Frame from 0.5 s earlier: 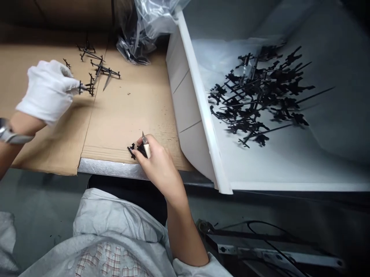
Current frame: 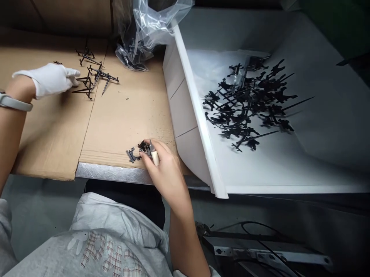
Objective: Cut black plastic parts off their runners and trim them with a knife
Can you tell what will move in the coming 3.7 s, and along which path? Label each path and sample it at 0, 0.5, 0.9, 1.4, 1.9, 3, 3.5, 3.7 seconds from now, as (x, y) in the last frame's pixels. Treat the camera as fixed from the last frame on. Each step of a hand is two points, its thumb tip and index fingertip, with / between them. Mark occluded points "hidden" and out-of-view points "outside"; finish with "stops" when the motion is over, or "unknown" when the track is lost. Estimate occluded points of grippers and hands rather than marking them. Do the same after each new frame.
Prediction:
small craft knife: (154, 154) (159, 149) (159, 154) (155, 158) (158, 167) hidden hidden hidden
black plastic part: (132, 155) (136, 156) (136, 156) (130, 150) (154, 153) (148, 167) stops
left hand: (79, 76)/(79, 76) (128, 150)/(134, 148) (128, 144)/(132, 150) (125, 146)/(122, 148) (156, 158)/(140, 163) (151, 166)/(138, 178) (147, 165)/(133, 182) (148, 164)/(132, 177)
right hand: (142, 151)/(140, 141) (148, 145)/(146, 139) (151, 153)/(146, 147) (145, 152)/(146, 146) (151, 169)/(155, 144) (144, 186)/(157, 166) (143, 185)/(152, 166) (143, 184)/(151, 163)

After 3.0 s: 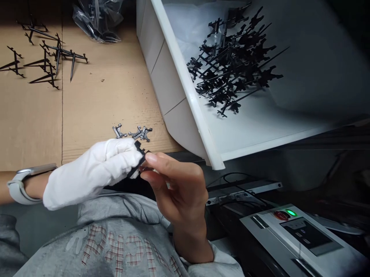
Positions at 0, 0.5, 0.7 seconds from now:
left hand: (142, 154)/(130, 171) (137, 155)/(126, 178) (138, 153)/(122, 173)
right hand: (139, 177)/(148, 155) (137, 178)/(141, 159) (137, 177)/(139, 155)

